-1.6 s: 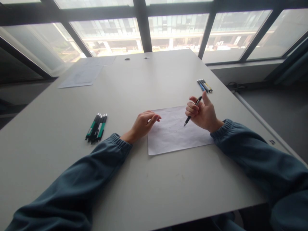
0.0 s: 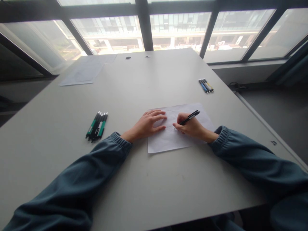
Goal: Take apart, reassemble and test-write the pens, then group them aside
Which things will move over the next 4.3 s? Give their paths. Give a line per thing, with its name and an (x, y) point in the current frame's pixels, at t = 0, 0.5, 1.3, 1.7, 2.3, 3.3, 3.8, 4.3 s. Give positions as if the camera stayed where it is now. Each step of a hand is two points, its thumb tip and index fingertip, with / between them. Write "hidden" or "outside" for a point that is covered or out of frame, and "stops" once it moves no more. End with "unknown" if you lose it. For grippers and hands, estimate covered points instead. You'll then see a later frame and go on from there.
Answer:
black pen: (188, 119) (187, 118) (180, 121) (172, 115) (170, 112) (166, 110) (164, 111) (179, 91)
left hand: (165, 128)/(168, 119) (164, 127)/(167, 119) (165, 128)/(167, 120) (160, 120)/(159, 119) (157, 116)/(157, 115) (155, 112)/(153, 110) (151, 109)/(153, 108) (145, 107)/(148, 105)
right hand: (173, 125)/(180, 125) (172, 123)/(180, 124) (174, 124)/(176, 122) (186, 110)/(176, 113) (186, 106)/(180, 108) (182, 110)/(181, 111) (180, 114)/(178, 116) (194, 98)/(192, 101)

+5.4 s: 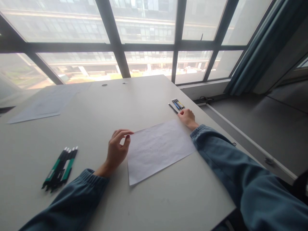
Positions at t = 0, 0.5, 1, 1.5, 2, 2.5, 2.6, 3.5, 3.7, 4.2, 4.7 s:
left hand: (129, 136)/(133, 135) (130, 136)/(134, 136) (131, 137)/(135, 138) (131, 138)/(134, 141) (132, 139)/(136, 141) (136, 141)/(139, 137) (138, 142)/(140, 137) (140, 145)/(139, 142) (139, 143)/(139, 143) (92, 135)/(91, 135) (66, 157)/(65, 155)
right hand: (179, 114)/(180, 116) (179, 112)/(179, 113) (178, 111)/(179, 113) (178, 111)/(180, 113) (179, 112)/(180, 113) (171, 113)/(173, 115) (167, 116)/(168, 118) (161, 135)/(158, 139) stops

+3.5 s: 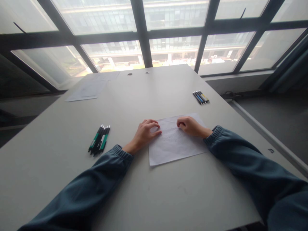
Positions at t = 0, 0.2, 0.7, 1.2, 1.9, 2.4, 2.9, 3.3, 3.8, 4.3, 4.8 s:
green and black pen: (95, 139) (95, 139) hidden hidden (97, 128) (169, 127) (170, 121) stops
left hand: (160, 131)/(160, 128) (160, 129)/(160, 130) (122, 116)/(121, 116) (102, 131)/(102, 129) (103, 114)/(102, 111) (156, 123)/(154, 122) (158, 125)/(155, 124) stops
right hand: (182, 125)/(179, 129) (182, 125)/(178, 128) (182, 126)/(179, 129) (181, 127)/(179, 129) (181, 126)/(179, 129) (178, 121)/(174, 121) (183, 120)/(180, 118) (182, 119)/(183, 119) stops

